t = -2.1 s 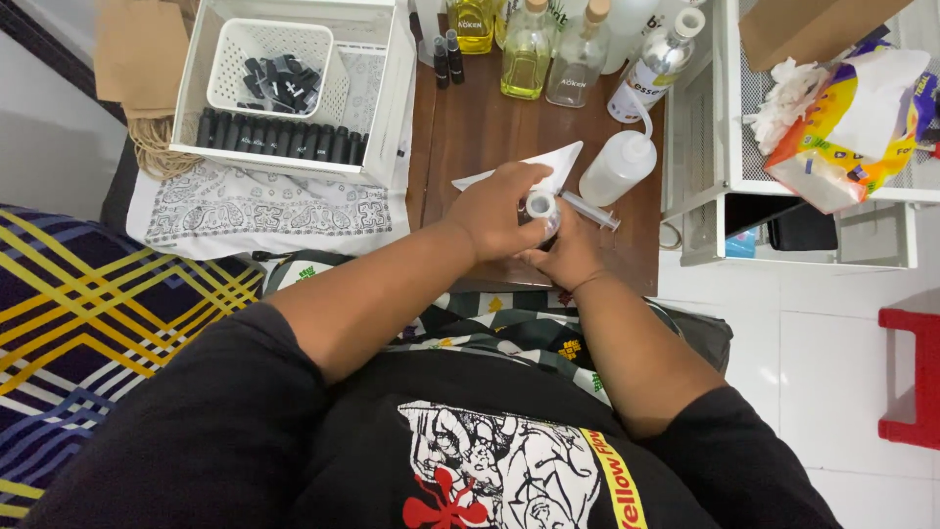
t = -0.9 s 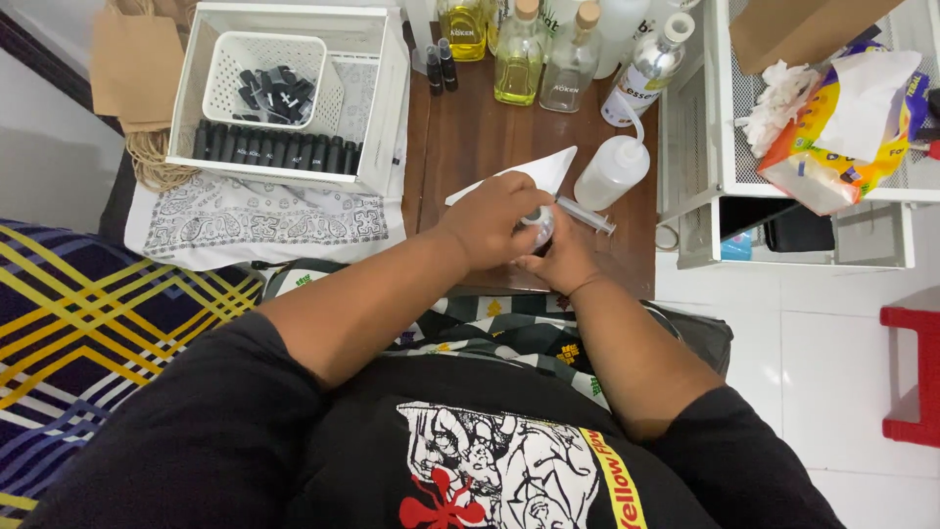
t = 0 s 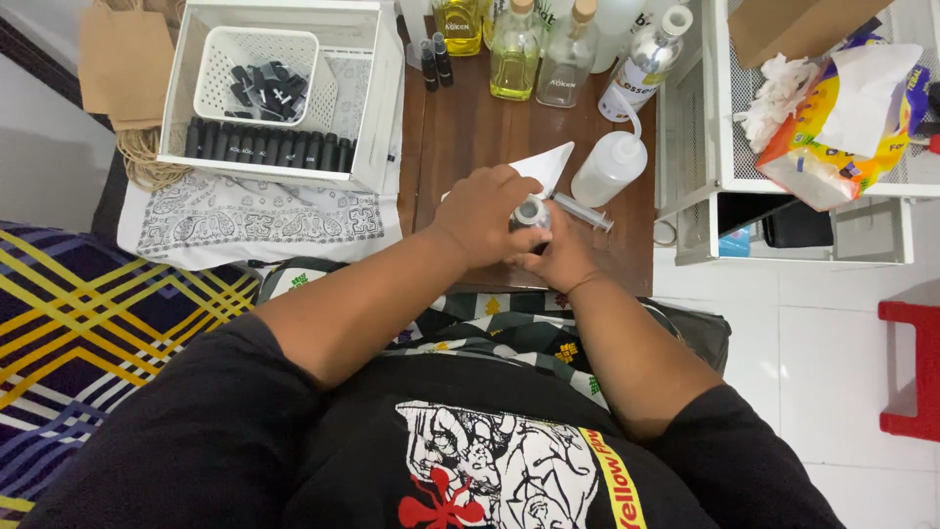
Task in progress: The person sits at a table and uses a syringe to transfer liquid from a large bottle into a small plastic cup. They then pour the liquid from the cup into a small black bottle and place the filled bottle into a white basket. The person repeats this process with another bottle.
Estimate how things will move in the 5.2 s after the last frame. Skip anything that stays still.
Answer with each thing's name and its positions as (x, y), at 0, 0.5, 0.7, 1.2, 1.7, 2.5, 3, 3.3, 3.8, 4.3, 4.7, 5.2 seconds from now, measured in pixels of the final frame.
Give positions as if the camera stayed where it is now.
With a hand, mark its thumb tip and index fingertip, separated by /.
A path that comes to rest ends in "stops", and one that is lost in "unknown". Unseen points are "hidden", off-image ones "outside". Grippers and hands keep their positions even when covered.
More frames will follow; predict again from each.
white bottle cap: (530, 210) (529, 202) (508, 173) (409, 214) (418, 223) stops
clear plastic syringe: (583, 212) (583, 212) (583, 212) (570, 205) (575, 210) (602, 204) (655, 196) (619, 196) (554, 202) (508, 212) (521, 218) (513, 214)
left hand: (543, 236)/(538, 190) (545, 220)/(533, 189) (520, 181)/(514, 143) (416, 221)/(410, 199) (421, 230)/(417, 216) (424, 243)/(420, 217) (424, 235)/(418, 219) (421, 225)/(412, 206) (433, 192)/(432, 168) (524, 225)/(531, 202) (535, 225)/(532, 213) (540, 221)/(524, 211)
right hand: (512, 261)/(532, 212) (509, 261)/(532, 208) (511, 262)/(533, 213) (570, 204)/(573, 197) (586, 233)/(601, 211) (626, 218)/(638, 200) (691, 204)/(735, 189) (647, 204)/(696, 193) (572, 211)/(608, 183) (505, 211)/(507, 207) (505, 215)/(519, 207) (497, 206)/(507, 199)

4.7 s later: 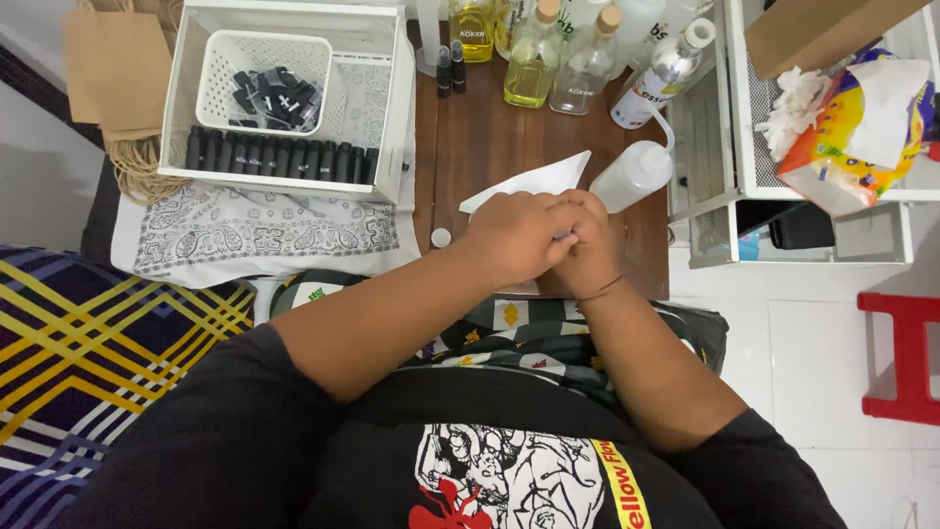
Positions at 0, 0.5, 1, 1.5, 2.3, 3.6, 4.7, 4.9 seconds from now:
clear plastic syringe: (564, 234) (567, 232) (559, 245) (557, 240) (554, 232) (598, 227) (706, 245) (614, 288)
left hand: (574, 239)/(570, 227) (584, 237)/(566, 227) (571, 252)/(556, 241) (559, 248)/(547, 247) (573, 257)/(568, 237) (397, 242)/(419, 251) stops
right hand: (535, 228)/(550, 220) (539, 222)/(545, 213) (531, 236)/(534, 220) (525, 251)/(533, 230) (516, 237)/(528, 226) (730, 220)/(582, 202) (857, 284)/(724, 215) (763, 328)/(635, 272)

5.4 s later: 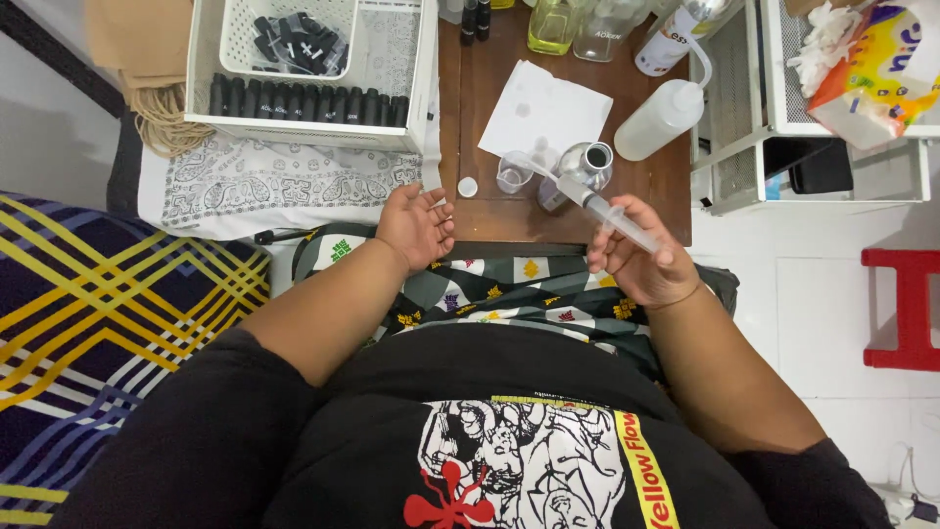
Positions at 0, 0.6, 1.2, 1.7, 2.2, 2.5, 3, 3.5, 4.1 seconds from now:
clear plastic syringe: (608, 215) (605, 219) (594, 218) (592, 215) (589, 217) (587, 214) (583, 214) (578, 211) (567, 211)
right hand: (662, 259)/(614, 198) (647, 260)/(607, 200) (629, 261)/(600, 205) (622, 253)/(601, 205) (611, 251)/(599, 210) (609, 248)/(599, 211) (601, 242)/(598, 211) (598, 241)/(597, 214) (584, 238)/(581, 213)

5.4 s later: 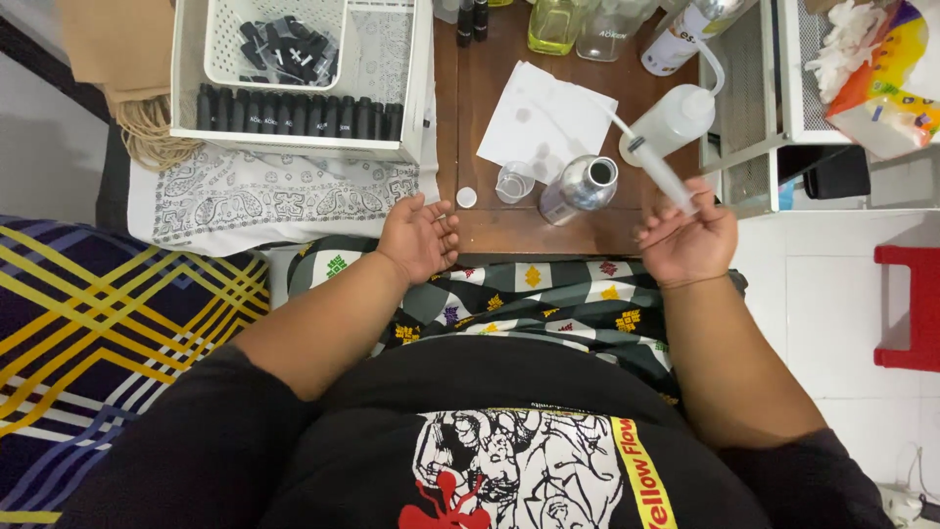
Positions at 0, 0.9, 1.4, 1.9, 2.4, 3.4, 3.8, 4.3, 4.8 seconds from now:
white bottle cap: (466, 197) (466, 197) (467, 198) (452, 193) (521, 142) (592, 170) stops
clear plastic syringe: (661, 175) (617, 168) (622, 177) stops
left hand: (421, 199)/(445, 208) (427, 198)/(445, 203) (471, 227)/(463, 190) (462, 198)/(447, 183) (526, 142)/(506, 105) (603, 185)/(597, 155) (600, 188)/(604, 158) (602, 192)/(591, 136) (597, 189)/(583, 137)
right hand: (707, 203)/(693, 186) (649, 173)/(628, 182) (647, 185)/(645, 192) (629, 224)/(668, 189) (630, 224)/(666, 192) (634, 233)/(667, 194) stops

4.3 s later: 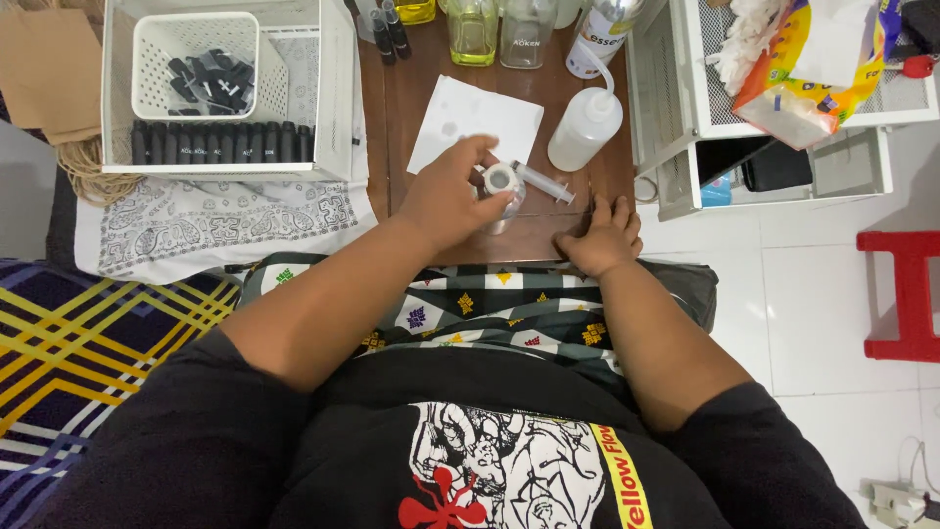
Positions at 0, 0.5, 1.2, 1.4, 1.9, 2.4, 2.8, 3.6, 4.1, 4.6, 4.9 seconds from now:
left hand: (508, 200)/(494, 144) (502, 197)/(486, 146) (504, 197)/(506, 181) (514, 206)/(517, 170) (509, 195)/(521, 168) (498, 202)/(493, 164) (493, 194)/(508, 164) (496, 199)/(486, 173) (493, 195)/(500, 171) stops

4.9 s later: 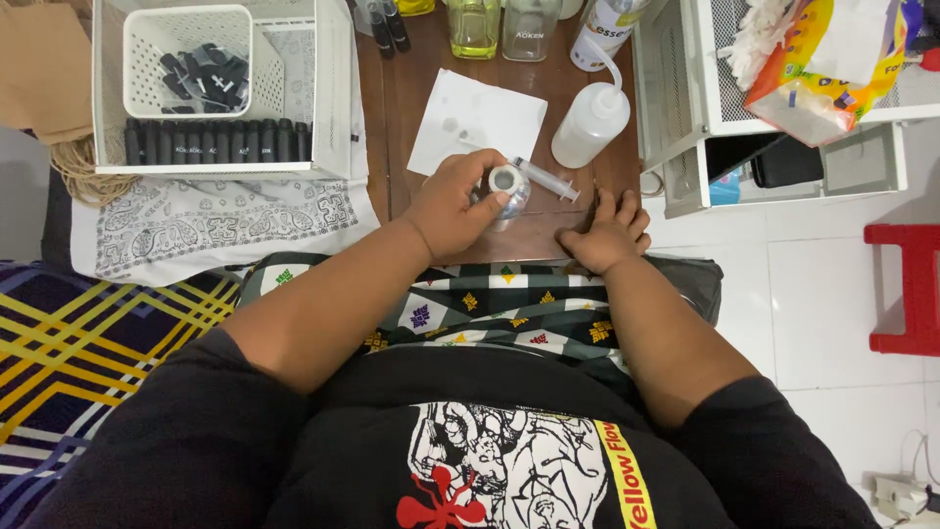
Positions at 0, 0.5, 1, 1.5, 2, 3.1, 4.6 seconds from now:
left hand: (505, 195)/(504, 168) (521, 196)/(501, 170) (516, 198)/(510, 170) (454, 210)/(444, 173) (343, 220)/(357, 221) (352, 216)/(377, 218) (357, 215)/(379, 218)
right hand: (566, 236)/(603, 192) (567, 237)/(602, 192) (567, 238)/(601, 192) (580, 227)/(602, 190) (641, 163)/(641, 159) outside (523, 202)/(514, 176)

